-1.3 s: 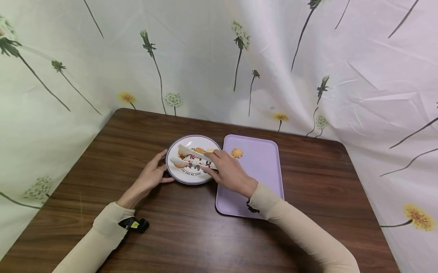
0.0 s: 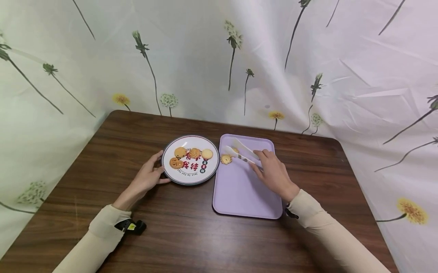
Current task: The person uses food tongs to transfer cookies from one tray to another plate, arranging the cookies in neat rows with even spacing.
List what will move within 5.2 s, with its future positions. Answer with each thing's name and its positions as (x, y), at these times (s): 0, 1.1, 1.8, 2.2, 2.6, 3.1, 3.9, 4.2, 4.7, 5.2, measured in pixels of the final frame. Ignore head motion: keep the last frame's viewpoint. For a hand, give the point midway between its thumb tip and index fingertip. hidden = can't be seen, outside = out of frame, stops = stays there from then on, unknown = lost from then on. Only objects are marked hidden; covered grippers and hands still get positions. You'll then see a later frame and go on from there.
white-tipped food tongs: (251, 158) (252, 161) (252, 160) (255, 160) (255, 158) (253, 159) (254, 158) (254, 156) (243, 156) (225, 159)
golden flower-shaped cookie: (235, 150) (235, 150) (235, 150) (239, 149) (238, 148) (237, 149) (239, 147) (238, 145) (224, 147) (208, 152)
right hand: (242, 158) (244, 161) (245, 160) (247, 160) (247, 158) (245, 159) (246, 158) (246, 157) (235, 158) (220, 161)

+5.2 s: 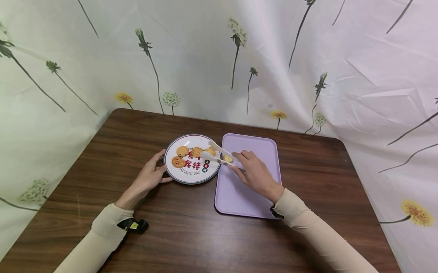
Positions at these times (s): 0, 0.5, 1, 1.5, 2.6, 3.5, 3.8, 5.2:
white-tipped food tongs: (228, 159) (216, 167) (213, 167) (212, 167) (222, 163) (252, 160) (254, 162) (251, 166)
golden flower-shaped cookie: (210, 152) (198, 161) (194, 163) stops
right hand: (222, 161) (211, 167) (208, 168) (207, 168) (216, 164) (244, 160) (245, 163) (243, 167)

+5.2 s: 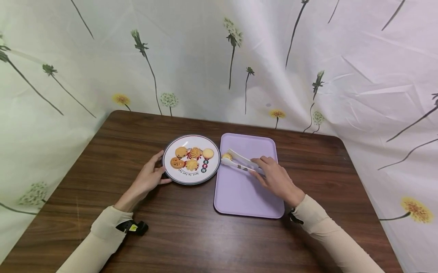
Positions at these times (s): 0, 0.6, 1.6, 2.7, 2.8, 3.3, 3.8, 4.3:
white-tipped food tongs: (249, 165) (250, 165) (250, 164) (249, 160) (247, 160) (236, 167) (231, 168) (231, 167)
pale yellow scalloped cookie: (227, 158) (228, 156) (228, 157) (227, 151) (224, 152) (211, 160) (208, 162) (207, 163)
right hand: (241, 166) (243, 167) (243, 164) (241, 162) (239, 162) (226, 167) (222, 168) (222, 167)

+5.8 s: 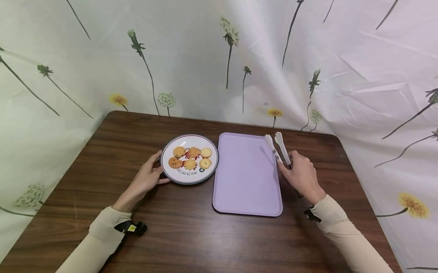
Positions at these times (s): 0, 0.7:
white-tipped food tongs: (283, 159) (295, 169)
right hand: (275, 160) (287, 167)

